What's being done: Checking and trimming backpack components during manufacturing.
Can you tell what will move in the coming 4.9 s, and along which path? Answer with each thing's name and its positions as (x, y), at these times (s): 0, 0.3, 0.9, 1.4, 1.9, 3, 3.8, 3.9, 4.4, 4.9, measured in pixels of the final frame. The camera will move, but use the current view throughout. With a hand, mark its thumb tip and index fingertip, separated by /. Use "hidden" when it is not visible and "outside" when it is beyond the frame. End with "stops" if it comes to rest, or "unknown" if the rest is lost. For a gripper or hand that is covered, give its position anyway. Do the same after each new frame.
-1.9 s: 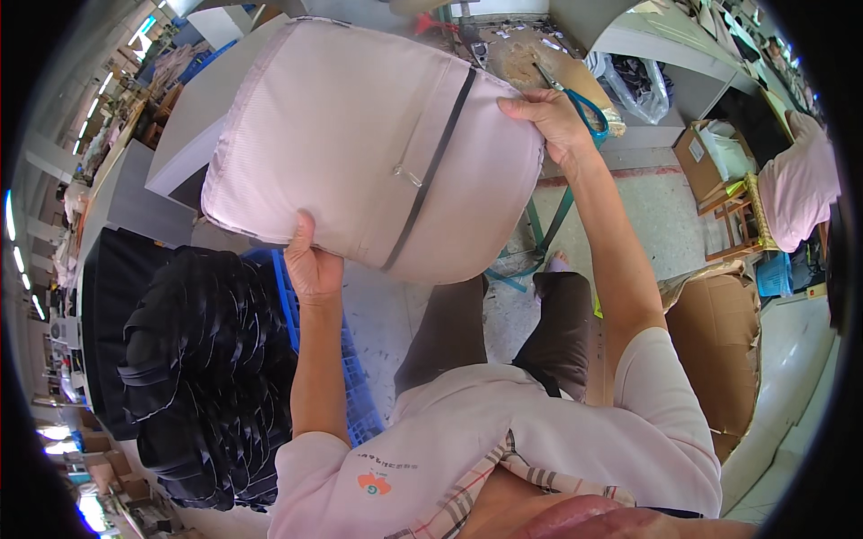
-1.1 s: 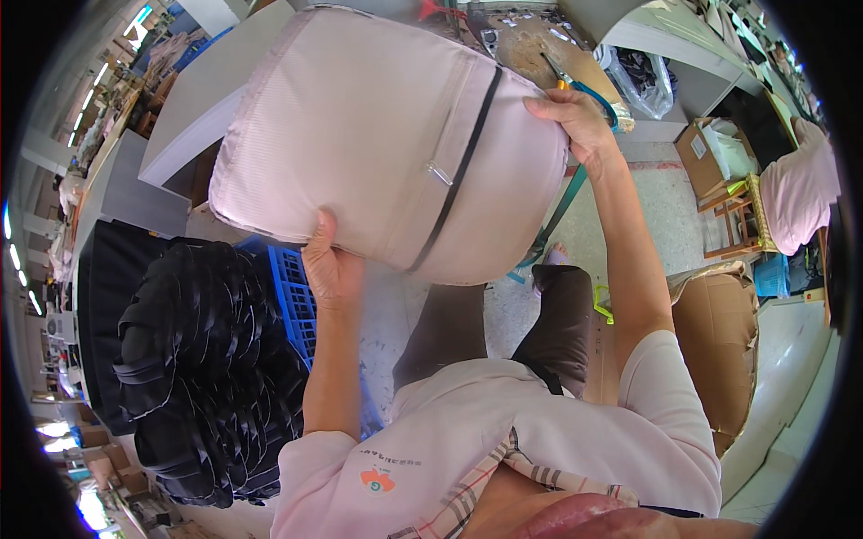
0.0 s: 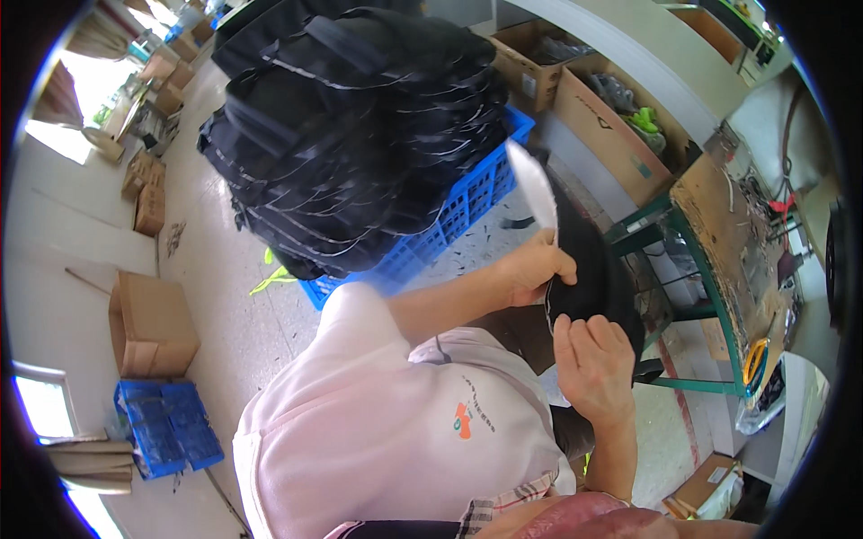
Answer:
black backpack panel with pale lining: (580, 263) (420, 111) (291, 99) (289, 105) (286, 89) hidden hidden hidden hidden hidden
black backpack panel with pale lining: hidden hidden hidden hidden hidden (538, 501) (529, 519) (557, 518) outside (654, 482)
left hand: (582, 271)/(594, 247) (299, 125)/(306, 74) (226, 157)/(232, 143) (220, 165)/(227, 164) (253, 218)/(264, 219) (553, 325)/(561, 297) (560, 325)/(565, 294) (562, 331)/(577, 308) (666, 498)/(674, 492) (715, 374)/(722, 370)
right hand: (565, 343)/(564, 325) (652, 344)/(667, 322) (630, 359)/(633, 350) (610, 359)/(618, 348) (601, 390)/(609, 384) (507, 489)/(507, 490) (521, 503)/(510, 506) (530, 537)/outside outside outside

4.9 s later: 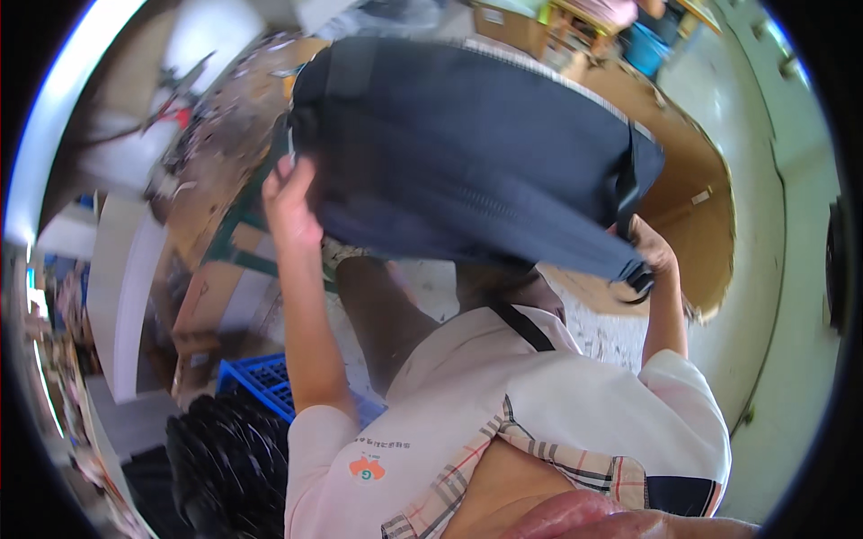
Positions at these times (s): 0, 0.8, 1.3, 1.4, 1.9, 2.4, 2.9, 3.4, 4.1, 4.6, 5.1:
black backpack panel with pale lining: (465, 155) (255, 238) (254, 214) (257, 211) (254, 244) (203, 267) (188, 231) (200, 226) (243, 326) (274, 300) (249, 236)
left hand: (309, 158)/(306, 145) (156, 231)/(158, 230) (160, 187)/(159, 188) (164, 184)/(162, 184) (238, 318)/(233, 303) (154, 266)/(155, 253) (143, 194)/(139, 180) (160, 187)/(153, 164) (240, 326)/(243, 329) (196, 309)/(198, 303) (147, 265)/(145, 264)
right hand: (636, 243)/(626, 234) (300, 193)/(302, 189) (289, 167)/(289, 166) (293, 167)/(294, 167) (325, 241)/(323, 239) (242, 178)/(240, 171) (243, 150)/(245, 151) (270, 152)/(274, 154) (285, 424)/(232, 337) (306, 267)/(276, 258) (264, 159)/(267, 155)

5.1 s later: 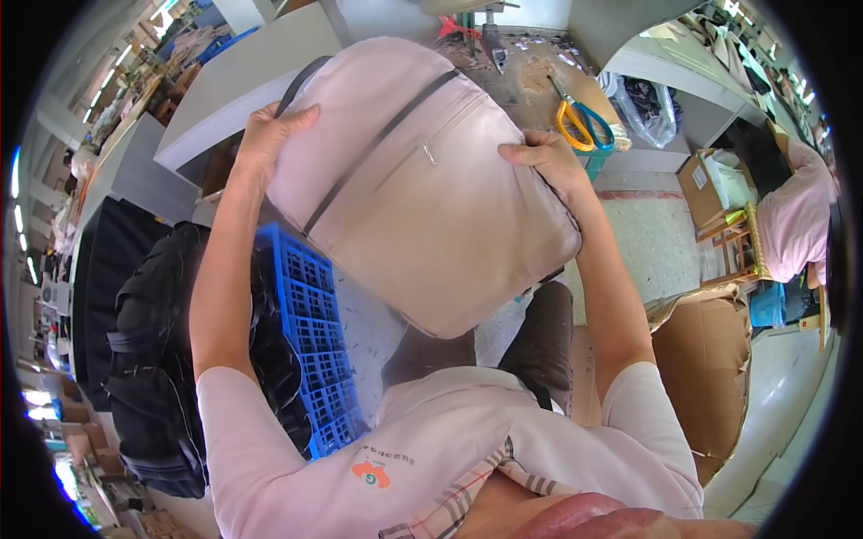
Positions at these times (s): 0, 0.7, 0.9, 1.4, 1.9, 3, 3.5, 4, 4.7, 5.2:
black backpack panel with pale lining: (425, 186) (435, 169) (445, 174) (454, 241) (252, 321) (399, 145) (415, 153) (444, 169) (194, 368) (161, 349)
left hand: (318, 115)/(312, 109) (356, 76)/(342, 68) (366, 79)/(351, 71) (401, 199)/(402, 126) (150, 367)/(147, 327) (324, 196)/(326, 171) (353, 210)/(347, 179) (378, 231)/(381, 239) (146, 383)/(141, 368) (143, 441)/(139, 428)
right hand: (503, 153)/(500, 146) (516, 135)/(516, 136) (528, 143)/(525, 144) (422, 215)/(419, 191) (425, 338)/(433, 332) (510, 114)/(512, 109) (536, 133)/(537, 126) (548, 169)/(554, 154) (404, 355)/(384, 326) (551, 301)/(547, 295)

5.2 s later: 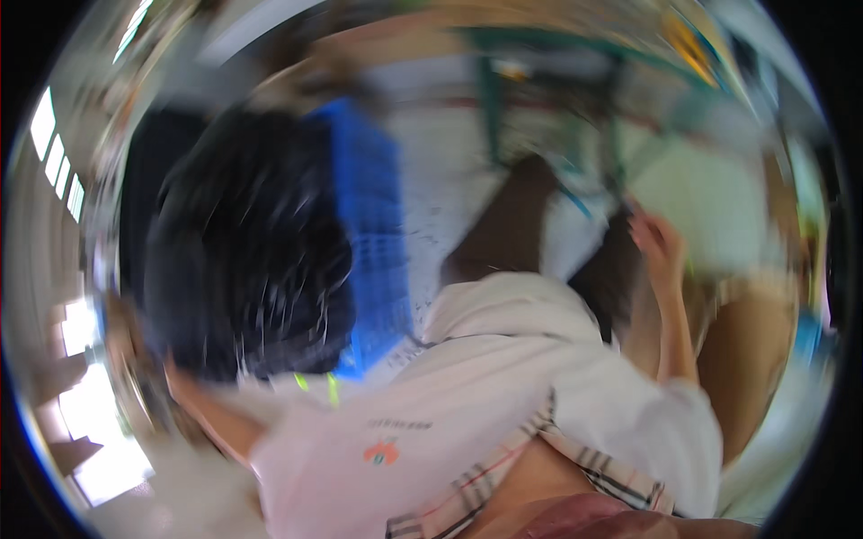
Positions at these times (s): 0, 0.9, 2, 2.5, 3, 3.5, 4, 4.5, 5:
black backpack panel with pale lining: (196, 249) hidden hidden (175, 253) stops
black backpack panel with pale lining: hidden (658, 332) (691, 381) (743, 314) (611, 161) (496, 92) (523, 60) (520, 60) (502, 92)
left hand: (177, 349)/(174, 335) (524, 218)/(530, 191) (605, 231)/(614, 214) (779, 311)/(798, 287) (597, 176)/(602, 109) outside outside outside (412, 80)/(406, 52)
right hand: (638, 226)/(635, 218) (622, 336)/(616, 340) (686, 433)/(683, 428) (662, 346)/(662, 337) (732, 276)/(747, 226) (597, 143)/(600, 135) (612, 99)/(610, 101) (607, 116)/(605, 116) (557, 219)/(561, 194)

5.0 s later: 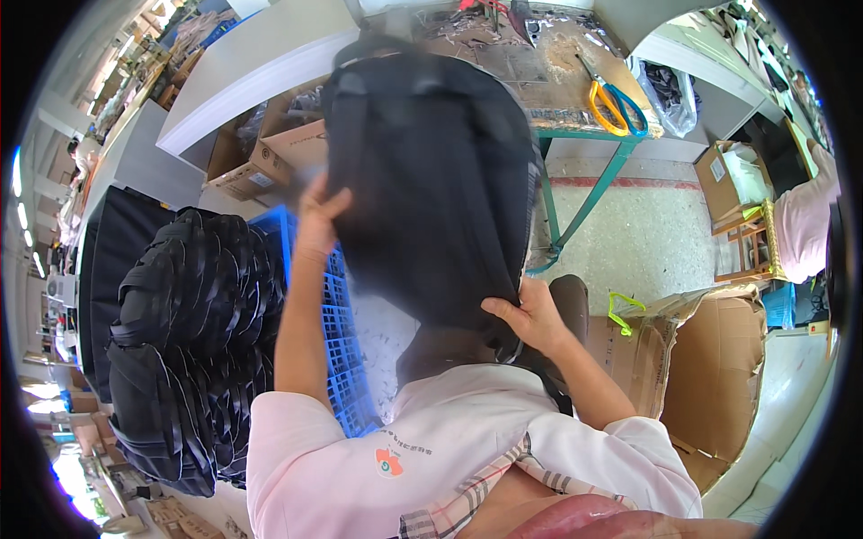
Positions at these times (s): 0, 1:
black backpack panel with pale lining: (431, 195) (389, 112)
left hand: (348, 195)/(343, 166) (399, 43)/(421, 20)
right hand: (491, 310)/(492, 286) (498, 115)/(494, 110)

